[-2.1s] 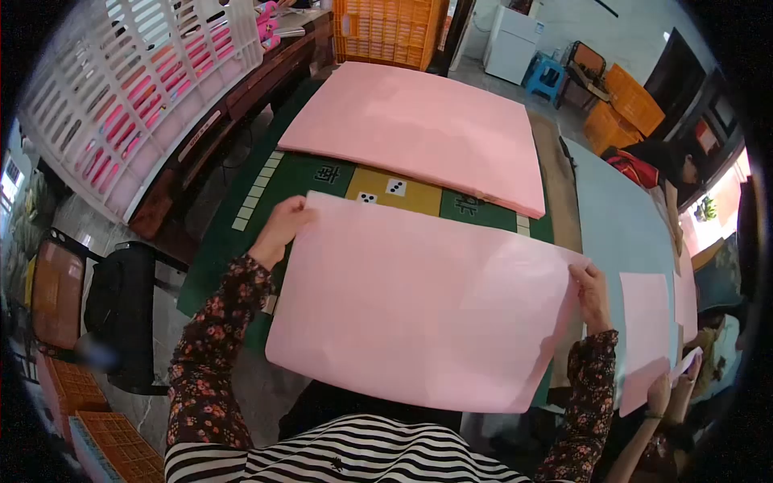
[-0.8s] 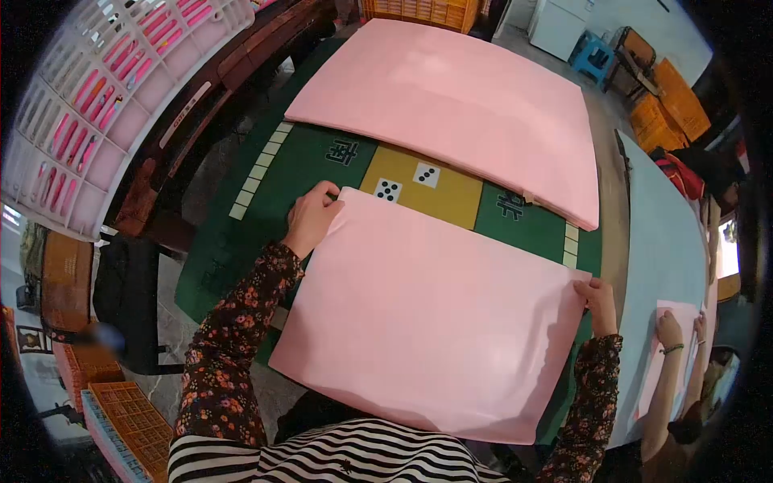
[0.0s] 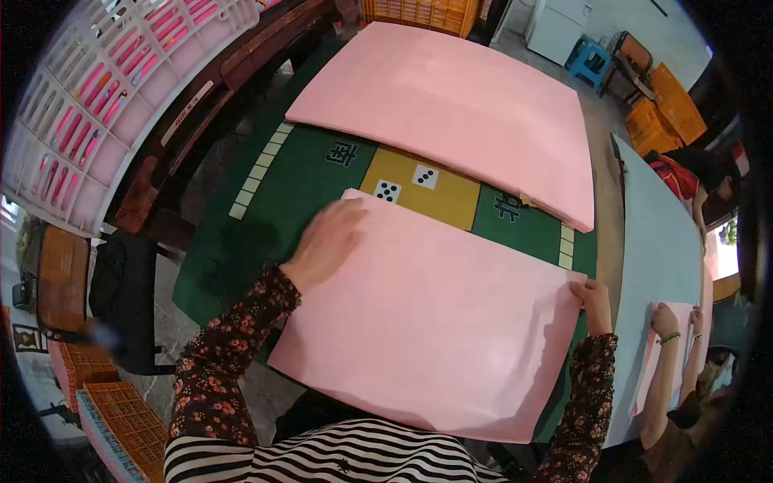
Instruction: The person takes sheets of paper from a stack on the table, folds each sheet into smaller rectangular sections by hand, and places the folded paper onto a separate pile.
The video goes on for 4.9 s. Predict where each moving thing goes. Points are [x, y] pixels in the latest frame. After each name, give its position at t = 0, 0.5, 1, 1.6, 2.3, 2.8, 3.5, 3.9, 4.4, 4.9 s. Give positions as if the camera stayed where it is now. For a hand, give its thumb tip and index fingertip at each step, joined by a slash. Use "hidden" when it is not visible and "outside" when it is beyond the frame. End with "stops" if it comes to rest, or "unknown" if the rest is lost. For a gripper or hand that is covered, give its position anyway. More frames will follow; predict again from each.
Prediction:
pink paper sheet: [428, 320] [426, 320] [425, 319] [446, 329] [449, 331] [455, 337] [429, 329] [432, 330] [426, 357] [428, 361]
left hand: [357, 232]/[359, 214] [377, 264]/[388, 234] [376, 264]/[389, 233] [377, 265]/[392, 234] [375, 265]/[392, 234] [374, 257]/[390, 230] [465, 404]/[471, 372] [270, 338]/[260, 309] [325, 393]/[340, 367] [325, 386]/[341, 373]
right hand: [573, 283]/[571, 288] [573, 284]/[572, 289] [573, 285]/[572, 290] [582, 289]/[580, 293] [553, 285]/[576, 266] [396, 333]/[421, 304] [496, 376]/[521, 352] [496, 377]/[522, 352] [484, 385]/[504, 356] [379, 414]/[373, 397]

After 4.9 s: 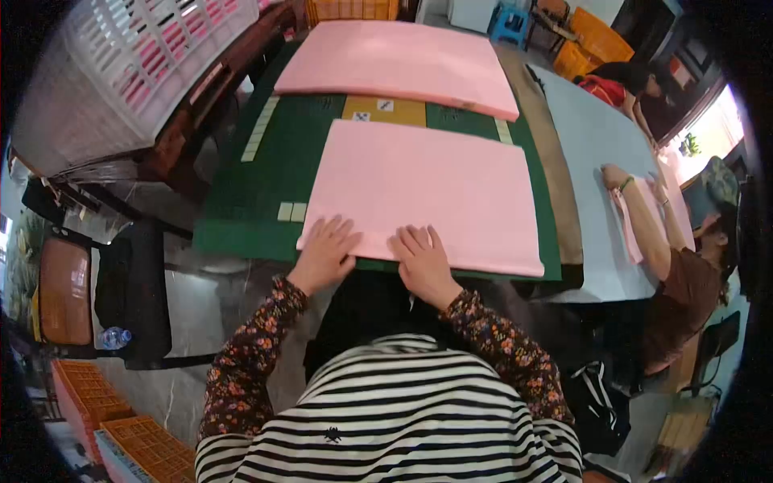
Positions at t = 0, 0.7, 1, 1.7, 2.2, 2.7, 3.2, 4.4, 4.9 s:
pink paper sheet: [424, 193] [434, 192] [433, 192] [380, 192] [393, 217] [416, 212] [417, 219] [430, 224] [430, 229]
left hand: [349, 257]/[360, 233] [361, 248]/[376, 230] [350, 244]/[364, 227] [325, 294]/[325, 281] [335, 291]/[345, 274] [361, 300]/[369, 287] [330, 302]/[342, 287] [477, 243]/[497, 226] [469, 240]/[491, 226]
right hand: [403, 265]/[392, 239] [507, 264]/[504, 243] [522, 269]/[517, 247] [378, 299]/[357, 249] [434, 287]/[411, 268] [463, 310]/[444, 295] [481, 306]/[465, 289] [500, 306]/[481, 283] [502, 303]/[489, 279]

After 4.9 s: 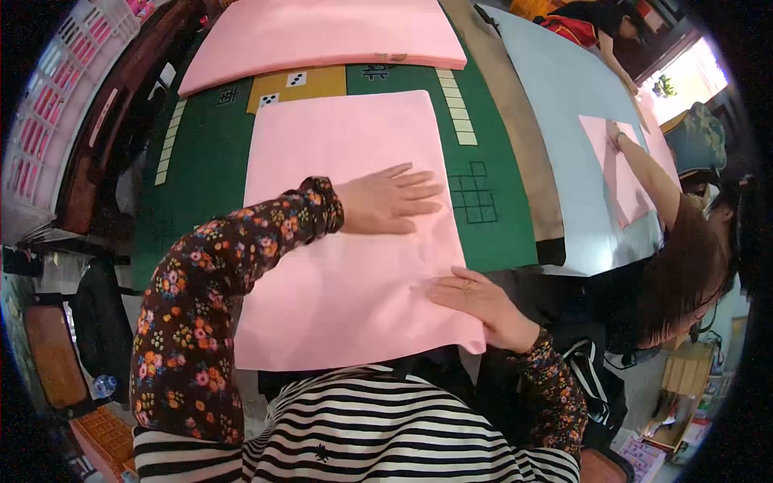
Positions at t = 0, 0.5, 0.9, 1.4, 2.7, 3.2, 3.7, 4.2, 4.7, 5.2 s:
pink paper sheet: [350, 235] [349, 232] [353, 216] [356, 222] [334, 136] [333, 136] [337, 140] [333, 144] [342, 149] [346, 156]
left hand: [408, 236]/[436, 212] [418, 236]/[448, 214] [434, 240]/[457, 215] [433, 213]/[453, 194] [262, 180]/[272, 178] [259, 175]/[266, 178] [255, 172]/[262, 178] [252, 210]/[246, 218] [251, 216]/[247, 221] [245, 215]/[244, 215]
right hand: [452, 323]/[431, 298] [473, 302]/[448, 269] [470, 314]/[443, 275] [467, 311]/[438, 290] [428, 90]/[414, 100] [449, 160]/[455, 170] [451, 176]/[455, 187] [450, 179]/[454, 191] [457, 194]/[457, 204] [460, 204]/[458, 214]

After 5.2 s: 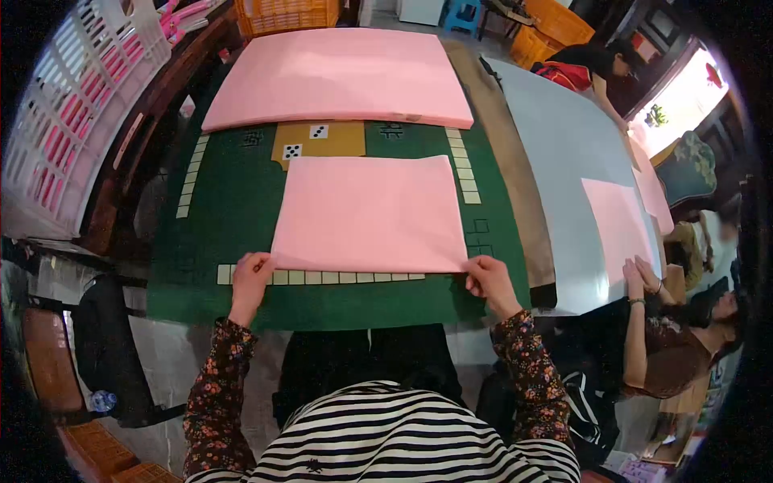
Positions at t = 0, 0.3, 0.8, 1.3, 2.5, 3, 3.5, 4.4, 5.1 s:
pink paper sheet: [368, 214] [370, 216] [376, 227] [376, 231] [405, 234] [412, 231] [414, 235] [421, 240] [420, 241]
left hand: [272, 260]/[270, 259] [273, 261]/[270, 263] [275, 268]/[271, 269] [274, 274]/[269, 274] [455, 320]/[465, 279] [454, 326]/[462, 283] [462, 193]/[467, 183] [464, 197]/[461, 196] [469, 196]/[465, 199]
right hand: [465, 259]/[463, 267] [467, 262]/[467, 268] [463, 285]/[465, 292] [464, 287]/[465, 299] [481, 196]/[474, 187] [483, 188]/[477, 181] [473, 199]/[475, 183] [477, 198]/[475, 193] [469, 196]/[469, 195]

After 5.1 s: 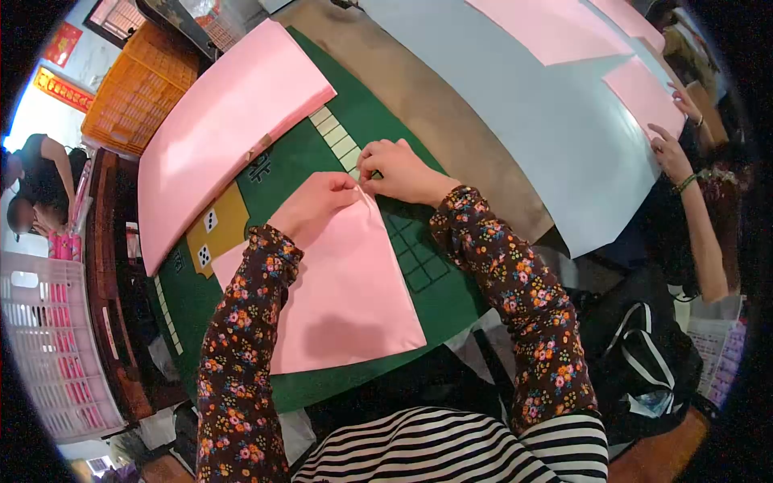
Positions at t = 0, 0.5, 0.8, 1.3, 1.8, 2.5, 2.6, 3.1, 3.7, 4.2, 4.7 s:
pink paper sheet: [331, 290] [335, 287] [337, 284] [340, 283] [317, 284] [314, 292] [314, 293] [304, 306] [306, 298] [296, 309] [285, 313]
left hand: [359, 194]/[359, 200] [361, 196]/[356, 186] [365, 192]/[360, 173] [366, 216]/[362, 196] [411, 336]/[408, 324] [407, 343]/[410, 328] [406, 347]/[402, 326] [414, 372]/[405, 340] [376, 346]/[373, 320] [331, 323]/[315, 293] [327, 327]/[304, 296]
right hand: [366, 188]/[367, 185] [375, 177]/[369, 177] [379, 178]/[369, 185] [383, 185]/[372, 192] [381, 178]/[369, 187] [382, 180]/[370, 188] [381, 179]/[369, 188] [382, 232]/[357, 221] [384, 227]/[369, 213] [336, 397]/[318, 358] [353, 374]/[339, 334]

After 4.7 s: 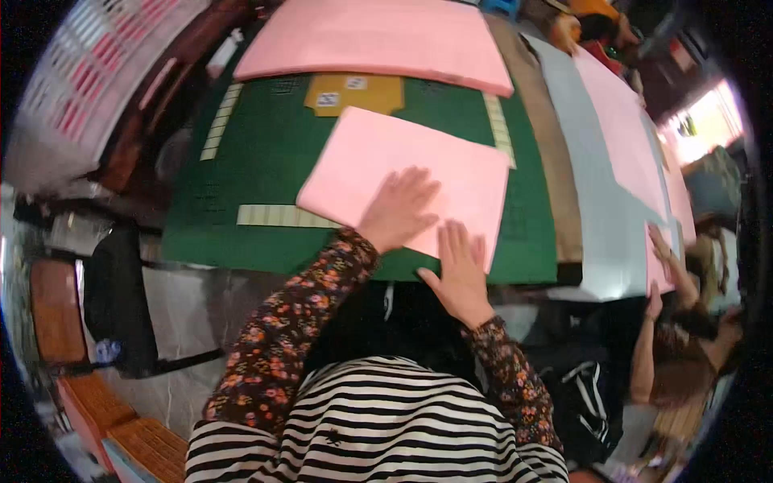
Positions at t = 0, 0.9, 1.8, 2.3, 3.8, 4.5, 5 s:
pink paper sheet: [411, 184] [404, 179] [413, 184] [409, 185] [411, 204] [405, 173] [398, 175]
left hand: [433, 217]/[435, 183] [348, 128]/[343, 108] [474, 275]/[482, 231] [470, 278]/[475, 273] [446, 231]/[461, 205] [364, 227]/[352, 195] [357, 218]/[346, 188]
right hand: [425, 269]/[446, 226] [424, 274]/[445, 227] [502, 176]/[507, 158] [507, 222]/[507, 185] [484, 228]/[474, 217] [435, 142]/[440, 145] [432, 144]/[444, 147]

